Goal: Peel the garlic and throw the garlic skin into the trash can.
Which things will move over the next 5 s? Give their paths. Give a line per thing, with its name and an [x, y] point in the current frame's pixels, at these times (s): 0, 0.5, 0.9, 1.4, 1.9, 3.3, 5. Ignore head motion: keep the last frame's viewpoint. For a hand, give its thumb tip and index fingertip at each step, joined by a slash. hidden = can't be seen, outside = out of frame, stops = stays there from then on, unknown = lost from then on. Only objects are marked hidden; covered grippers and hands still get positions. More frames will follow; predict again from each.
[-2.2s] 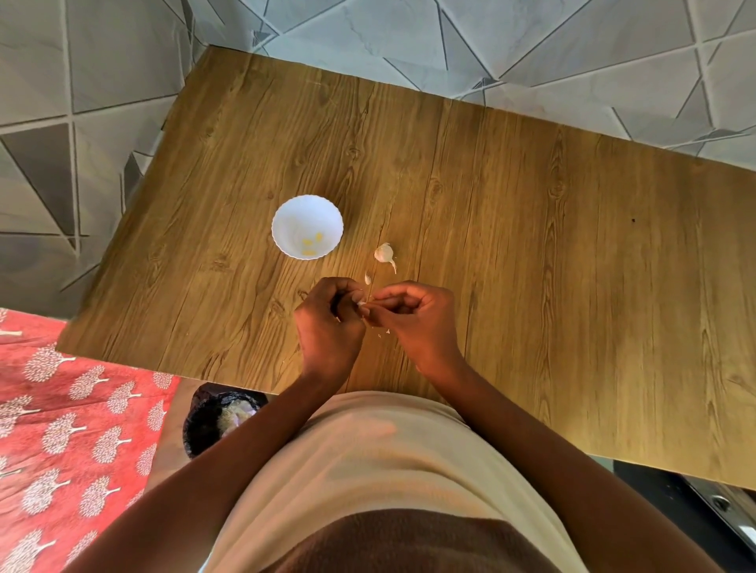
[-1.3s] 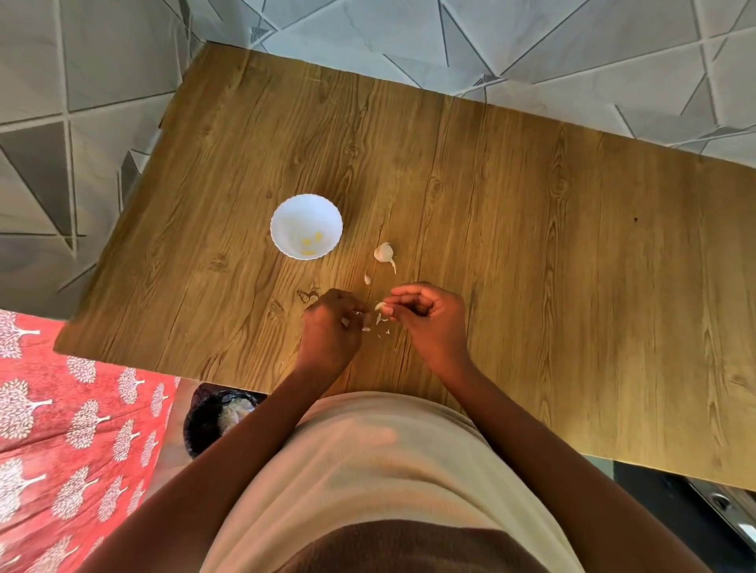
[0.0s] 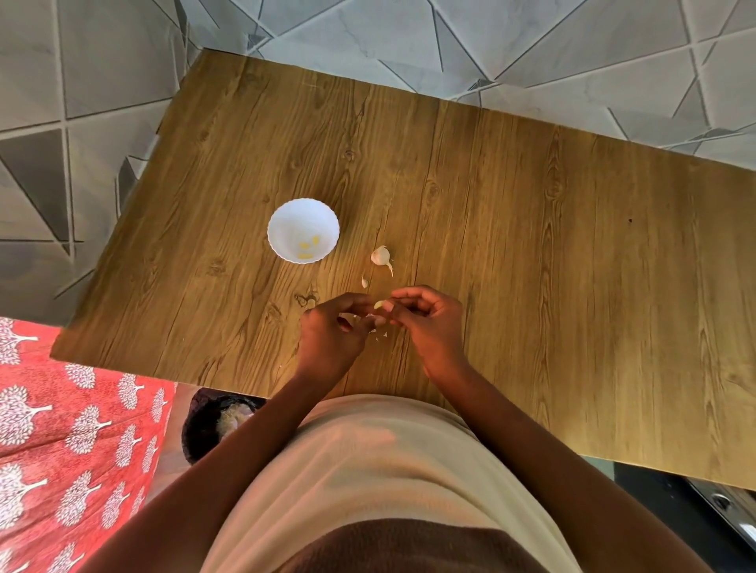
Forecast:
larger garlic clove: [379, 304] [373, 304] [379, 305] [377, 302] [355, 313] [304, 299] [304, 299]
bunch of garlic skin flakes: [378, 331] [378, 331] [378, 331] [378, 331] [378, 331] [378, 331] [344, 328]
left hand: [375, 317]/[372, 301] [367, 309]/[371, 293] [372, 313]/[374, 296] [376, 310]/[375, 295] [348, 310]/[352, 302] [327, 331]/[329, 313] [334, 284]/[386, 279]
right hand: [387, 306]/[392, 295] [385, 305]/[379, 296] [384, 307]/[385, 299] [381, 305]/[386, 298] [391, 312]/[384, 304] [408, 322]/[411, 295] [357, 317]/[346, 308]

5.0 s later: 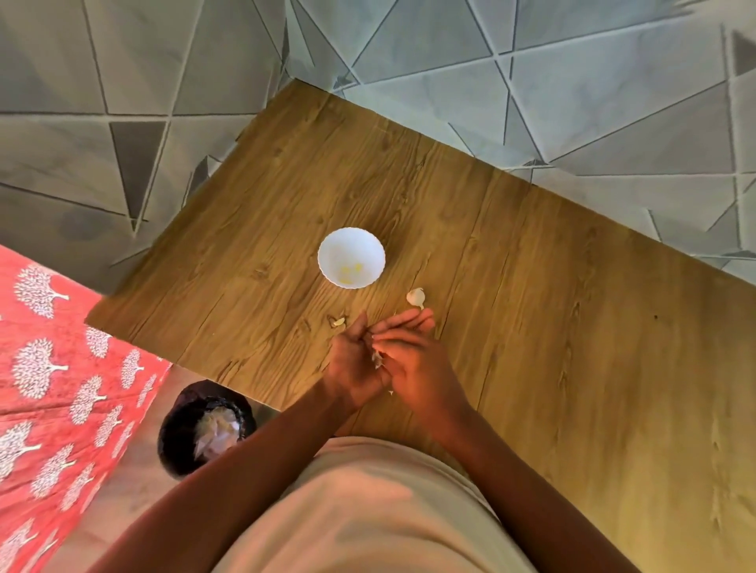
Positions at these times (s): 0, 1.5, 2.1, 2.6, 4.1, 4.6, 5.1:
bunch of garlic skin flakes: [377, 359] [318, 371] [319, 368] [317, 371] [166, 453] hidden hidden
left hand: [370, 313]/[419, 321] [314, 320]/[363, 329] [318, 319]/[366, 328] [321, 320]/[370, 335] [144, 438]/[179, 415] [163, 439]/[189, 423] [158, 437]/[192, 423]
right hand: [390, 351]/[379, 340] [386, 383]/[405, 354] [390, 367]/[410, 343] [396, 357]/[395, 355] [172, 432]/[163, 436] [191, 431]/[192, 419] [175, 446]/[171, 436]

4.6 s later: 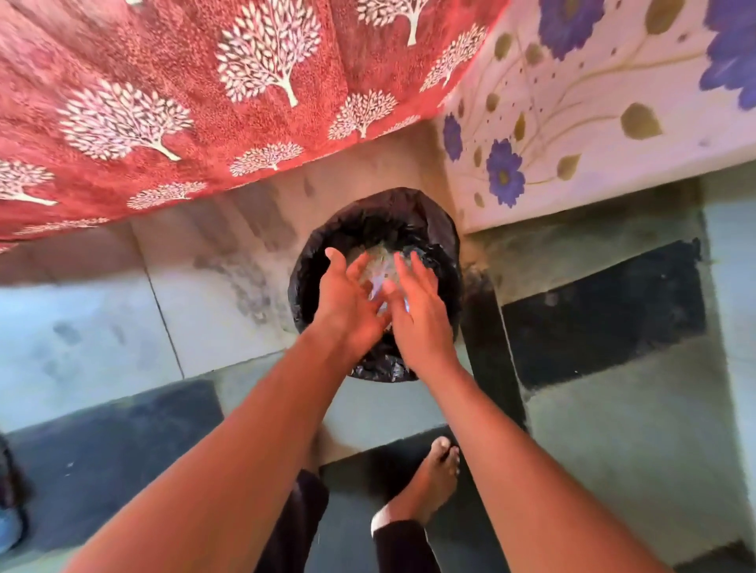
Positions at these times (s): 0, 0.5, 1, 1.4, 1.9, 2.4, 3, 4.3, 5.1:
right hand: [387, 281]/[392, 257] [357, 289]/[353, 256] outside unknown

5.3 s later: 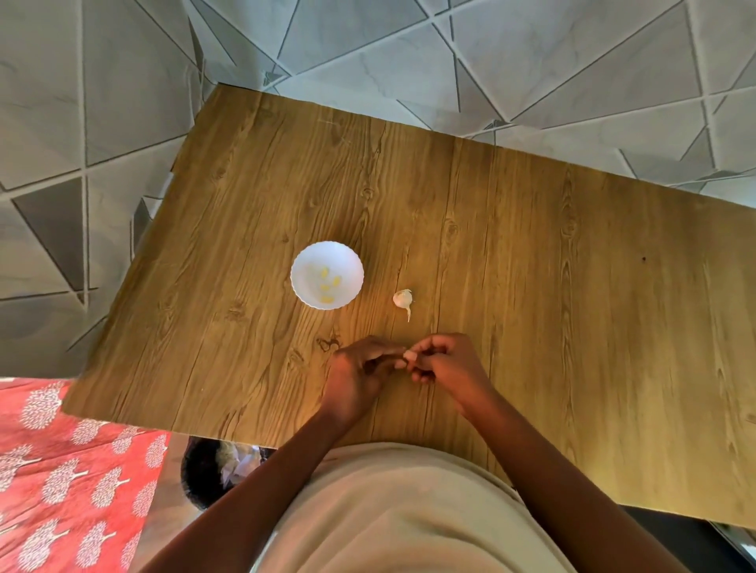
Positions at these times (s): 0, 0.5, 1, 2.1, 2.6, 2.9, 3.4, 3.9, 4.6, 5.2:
left hand: [393, 361]/[402, 347] [392, 352]/[409, 350] [401, 349]/[406, 349] [396, 367]/[403, 362] [384, 366]/[388, 367] [383, 369]/[390, 355] [393, 361]/[401, 355] [392, 359]/[403, 356] [411, 352]/[408, 359] [389, 363]/[403, 349]
right hand: [410, 355]/[410, 355] [422, 354]/[415, 356] [421, 349]/[414, 348] [419, 368]/[411, 370] [417, 380]/[410, 366] [410, 371]/[404, 370] [411, 356]/[408, 350] [415, 361]/[410, 353] [420, 354]/[413, 344] [421, 357]/[415, 355]

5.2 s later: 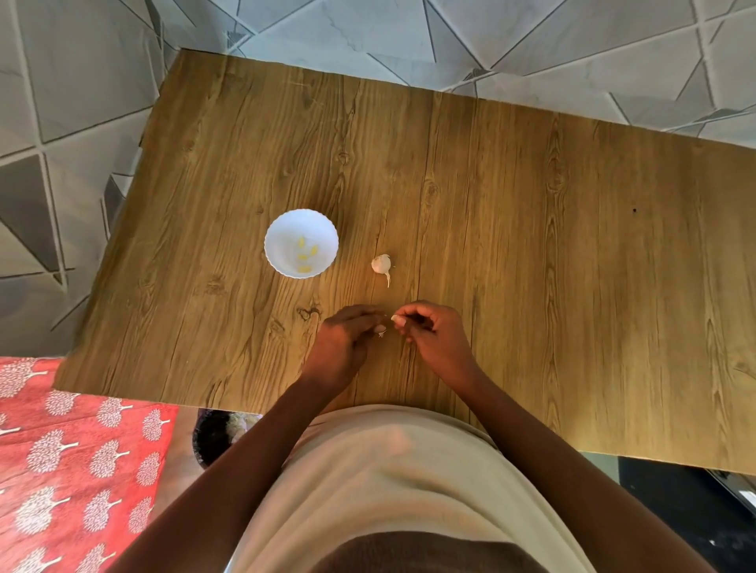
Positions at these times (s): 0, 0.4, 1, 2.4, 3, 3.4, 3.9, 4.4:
small garlic clove: [395, 318] [386, 320] [388, 318] hidden [332, 304] stops
few tiny garlic skin scraps: [380, 331] [380, 331] [380, 331] [380, 331] hidden hidden hidden [337, 378]
left hand: [368, 328]/[382, 314] [376, 321]/[383, 312] [385, 322]/[383, 317] [317, 332]/[328, 310] [337, 343]/[342, 327] [333, 334]/[340, 324] [340, 326]/[386, 316] [320, 337]/[363, 325]
right hand: [399, 320]/[393, 319] [394, 321]/[384, 320] [394, 318]/[397, 306] [389, 319]/[383, 310] [374, 355]/[372, 340] [369, 365]/[366, 356] [356, 369]/[345, 355] [388, 351]/[383, 345]

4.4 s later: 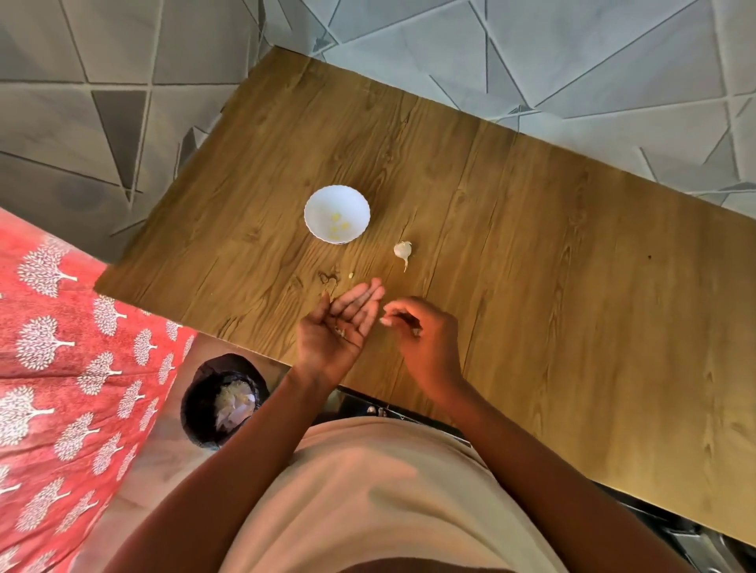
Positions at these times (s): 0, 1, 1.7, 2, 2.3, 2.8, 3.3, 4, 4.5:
few tiny garlic skin scraps: [341, 333] [315, 342] [254, 375] [156, 412] [170, 425] hidden hidden hidden hidden
left hand: [335, 294]/[376, 290] [291, 305]/[345, 297] [234, 338]/[275, 321] [124, 382]/[170, 356] [134, 411]/[178, 387] [182, 410]/[204, 395] [180, 412]/[206, 395] [169, 408]/[179, 400] [165, 395]/[178, 390]
right hand: [393, 319]/[390, 311] [373, 334]/[368, 333] [287, 354]/[275, 351] [176, 395]/[162, 394] [157, 414]/[149, 413] [203, 413]/[201, 408] [202, 401]/[205, 392] [193, 391]/[198, 390] [202, 378]/[199, 371]

